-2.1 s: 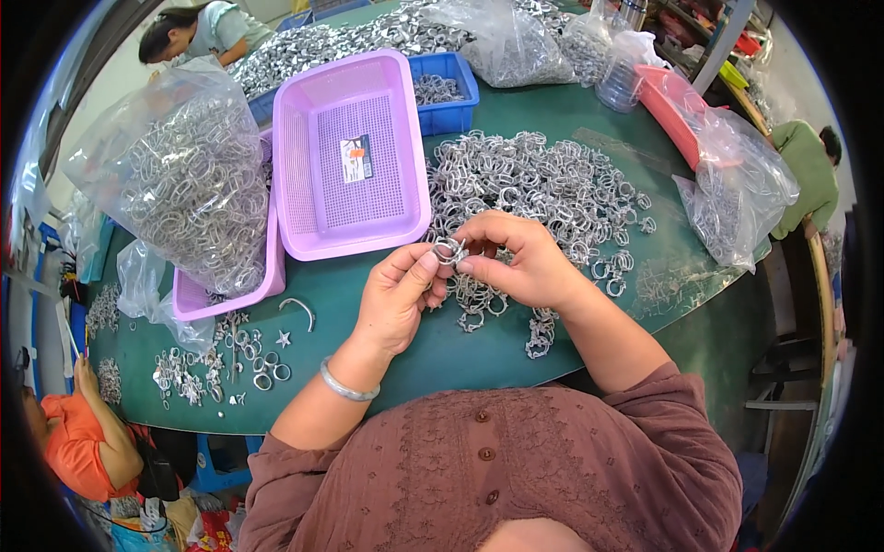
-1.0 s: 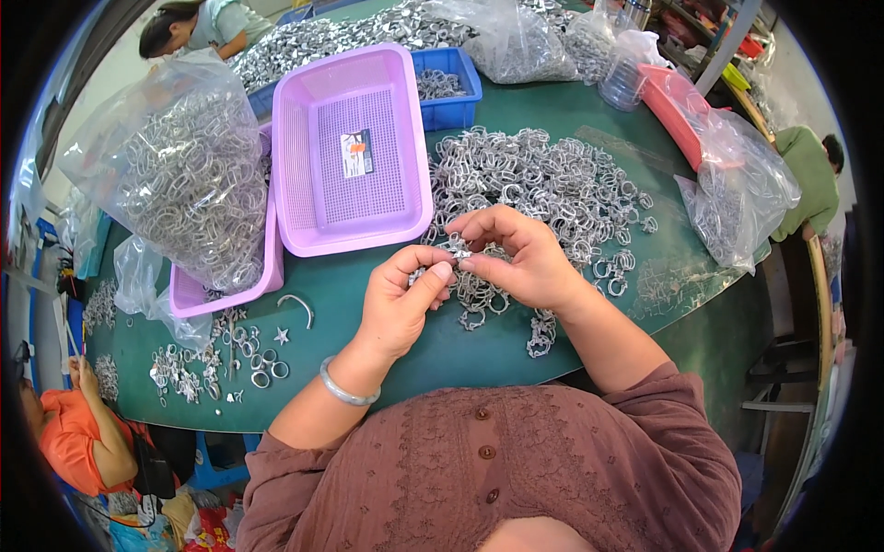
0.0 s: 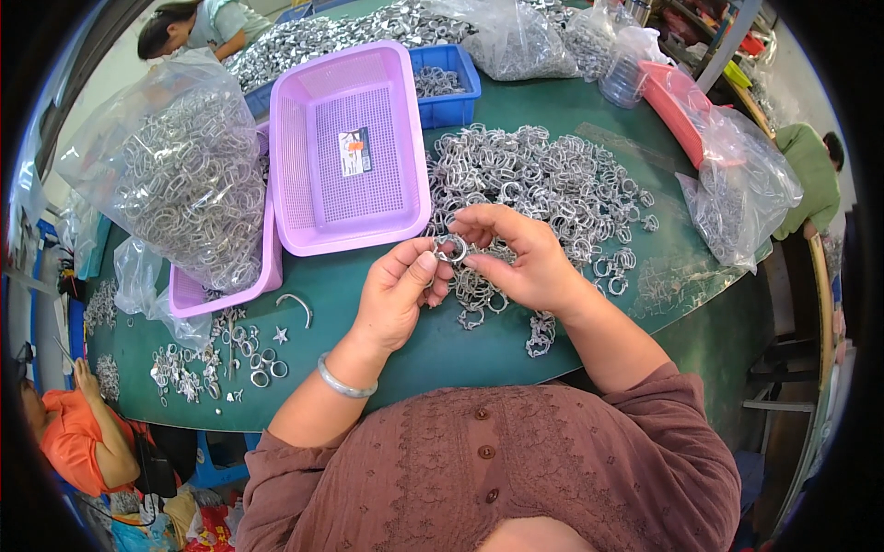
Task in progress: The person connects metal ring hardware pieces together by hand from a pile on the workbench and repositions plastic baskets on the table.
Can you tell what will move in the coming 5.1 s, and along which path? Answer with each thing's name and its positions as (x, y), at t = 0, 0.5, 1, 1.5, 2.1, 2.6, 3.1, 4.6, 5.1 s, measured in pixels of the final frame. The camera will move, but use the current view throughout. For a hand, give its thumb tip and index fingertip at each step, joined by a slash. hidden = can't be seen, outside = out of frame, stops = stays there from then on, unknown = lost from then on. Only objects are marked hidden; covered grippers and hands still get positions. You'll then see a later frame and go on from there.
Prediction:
left hand: (429, 253)/(446, 246) (426, 252)/(443, 242) (428, 253)/(445, 239) (424, 250)/(445, 239) (427, 255)/(448, 237) (431, 258)/(448, 232) (429, 254)/(445, 230) (446, 273)/(432, 217) (446, 274)/(426, 214)
right hand: (471, 261)/(459, 216) (478, 244)/(466, 215) (474, 250)/(464, 219) (472, 252)/(461, 228) (474, 252)/(471, 241) (473, 254)/(472, 244) (475, 252)/(471, 230) (475, 261)/(466, 214) (476, 260)/(466, 215)

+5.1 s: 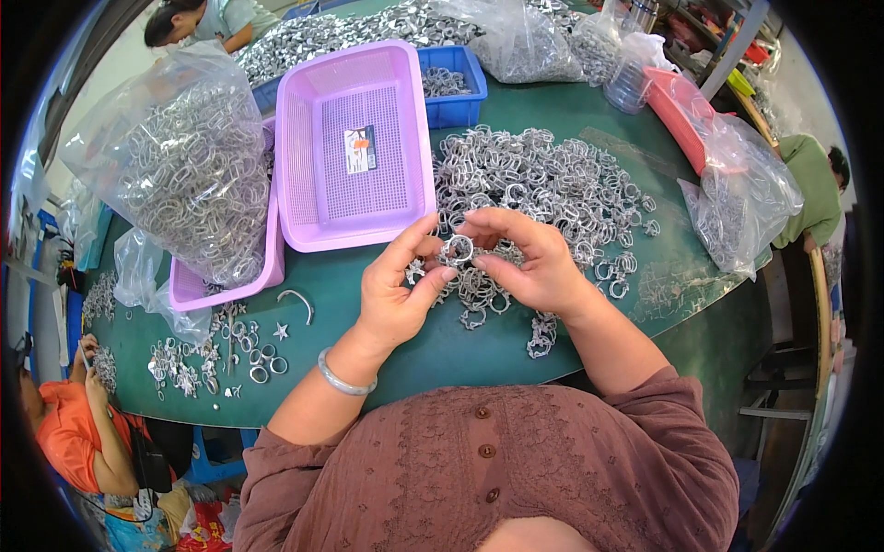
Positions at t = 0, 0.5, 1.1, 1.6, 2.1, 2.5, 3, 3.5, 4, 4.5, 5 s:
silver metal ring cluster: (457, 250) (361, 192) (352, 213) stops
left hand: (449, 274)/(431, 213) (367, 209)/(354, 183) (458, 277)/(457, 241) (464, 280)/(463, 248) (474, 279)/(454, 251) (438, 248)/(452, 249) (436, 251)/(453, 250) (454, 267)/(457, 250) (460, 270)/(459, 247) (462, 268)/(460, 243) (461, 250)/(460, 224)
right hand: (479, 260)/(471, 215) (514, 218)/(506, 189) (493, 257)/(486, 245) (483, 261)/(471, 239) (477, 267)/(468, 231) (474, 268)/(460, 236) (474, 264)/(459, 236) (477, 262)/(468, 236) (479, 259)/(477, 238) (474, 260)/(475, 240) (480, 251)/(489, 236)

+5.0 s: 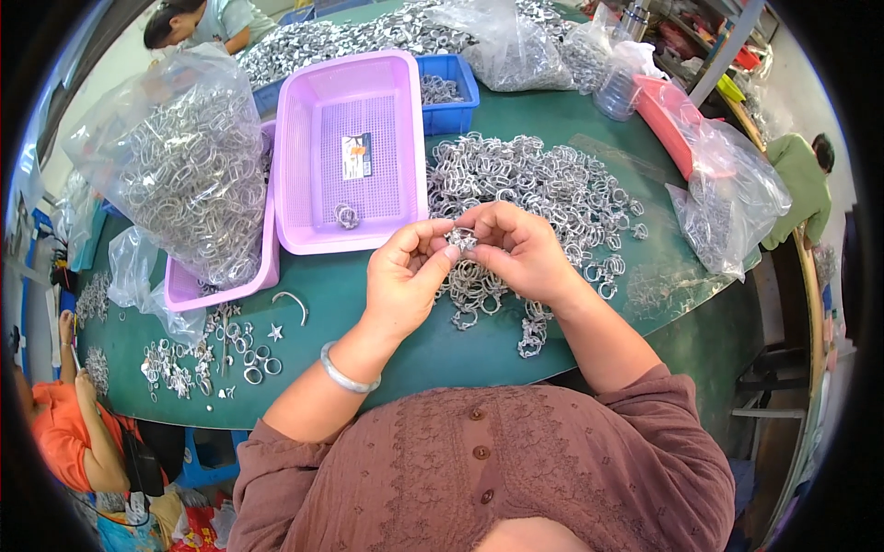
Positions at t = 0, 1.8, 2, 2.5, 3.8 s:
silver metal ring with star: (461, 240) (478, 230) (457, 217) (457, 229) (460, 233)
left hand: (453, 251)/(452, 225) (478, 242)/(469, 220) (461, 233)/(453, 201) (457, 242)/(460, 213) (457, 246)/(463, 214)
right hand: (471, 252)/(480, 237) (493, 240)/(493, 224) (510, 223)/(500, 202) (502, 245)/(495, 238) (496, 247)/(486, 234)

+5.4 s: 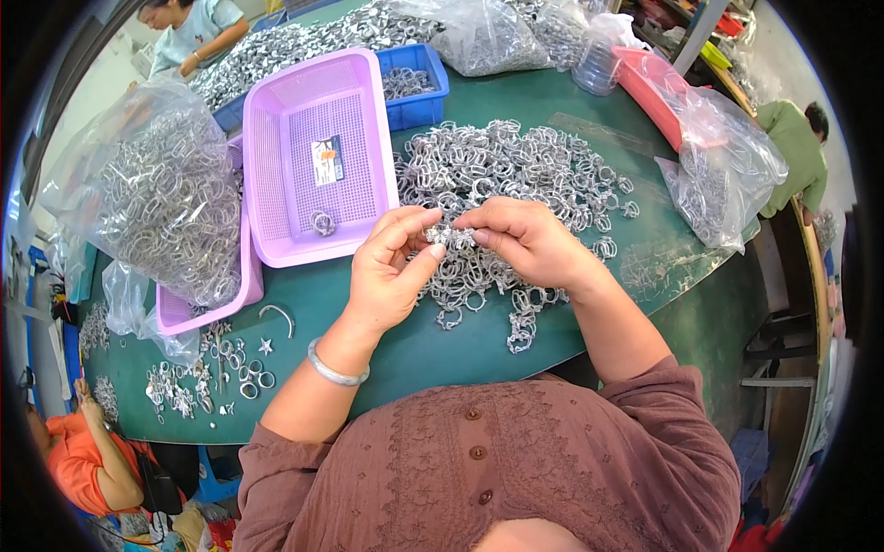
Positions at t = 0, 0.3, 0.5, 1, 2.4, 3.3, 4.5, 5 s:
silver metal ring cluster: (461, 239) (460, 238) (459, 238) (477, 207) (461, 229) stops
left hand: (438, 252)/(441, 213) (438, 250)/(438, 210) (438, 249)/(435, 206) (401, 53)/(386, 20) (452, 245)/(447, 212) (450, 245)/(451, 219) (457, 252)/(438, 200) (458, 252)/(447, 204)
right hand: (479, 236)/(461, 226) (477, 234)/(460, 224) (478, 235)/(462, 224) (495, 213)/(480, 199) (486, 237)/(466, 213) (483, 233)/(475, 215) (485, 239)/(481, 220) (486, 238)/(477, 212)

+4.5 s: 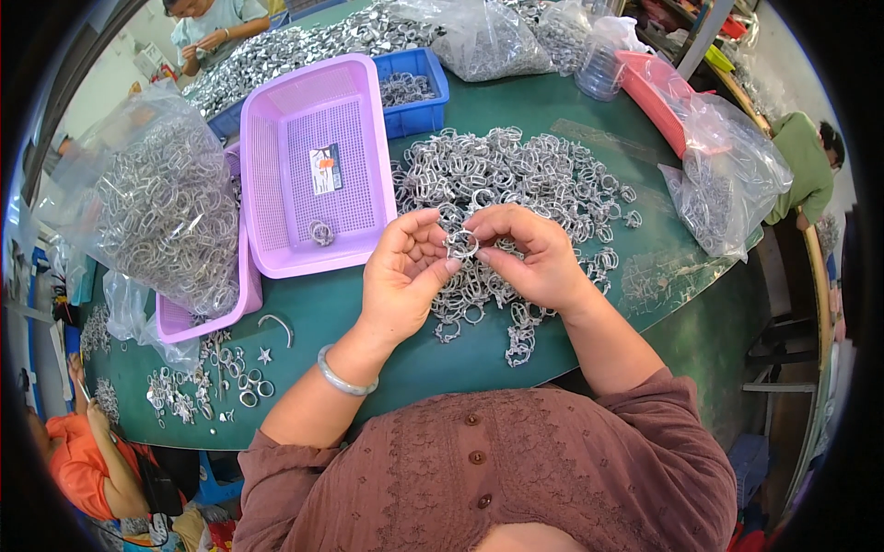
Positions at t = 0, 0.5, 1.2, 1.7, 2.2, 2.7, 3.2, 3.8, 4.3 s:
silver metal ring cluster: (461, 244) (461, 244) (421, 248) (456, 243) (464, 253) (466, 253) (462, 250) stops
left hand: (455, 265)/(436, 212) (456, 266)/(446, 216) (415, 248)/(422, 217) (455, 263)/(452, 249) (454, 265)/(457, 248) (454, 265)/(457, 245) (468, 275)/(452, 242) (454, 266)/(451, 231) (454, 264)/(452, 229)
right hand: (484, 252)/(480, 234) (485, 251)/(475, 225) (506, 232)/(499, 218) (476, 265)/(473, 252) (482, 253)/(478, 236) (480, 255)/(474, 238) (479, 262)/(477, 243) (479, 258)/(477, 223) (480, 255)/(478, 227)

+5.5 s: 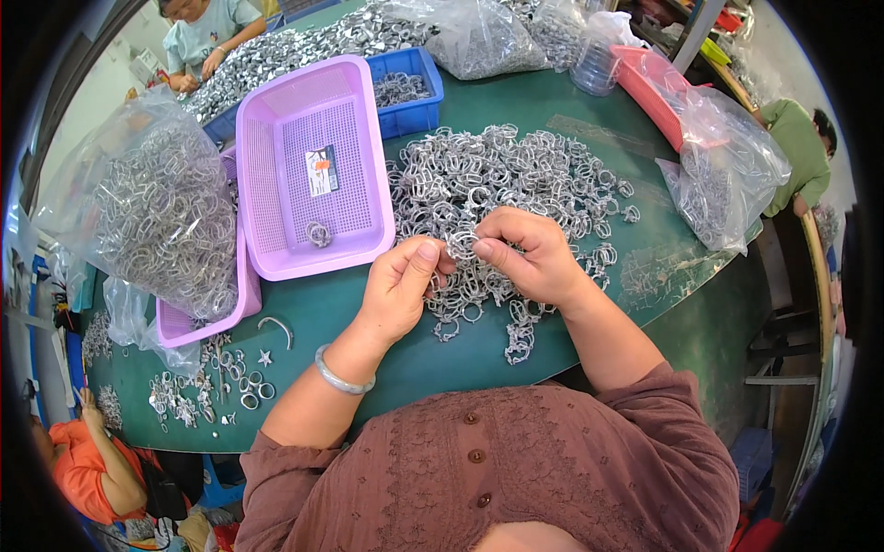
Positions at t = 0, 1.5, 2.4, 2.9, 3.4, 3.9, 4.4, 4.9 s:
silver metal ring cluster: (461, 246) (471, 235) (457, 239) (456, 236) (458, 233) (456, 241) (457, 238) (416, 217)
left hand: (427, 244)/(451, 256) (441, 250)/(447, 232) (453, 259)/(447, 230) (448, 255)/(442, 222) (435, 244)/(445, 216) (451, 260)/(427, 200) (451, 259)/(426, 190) (405, 228)/(389, 181)
right hand: (477, 249)/(484, 246) (490, 248)/(482, 214) (481, 224)/(463, 235) (479, 227)/(467, 235) (479, 228)/(473, 233) (479, 249)/(472, 230) (480, 243)/(474, 227) (495, 217)/(488, 202)

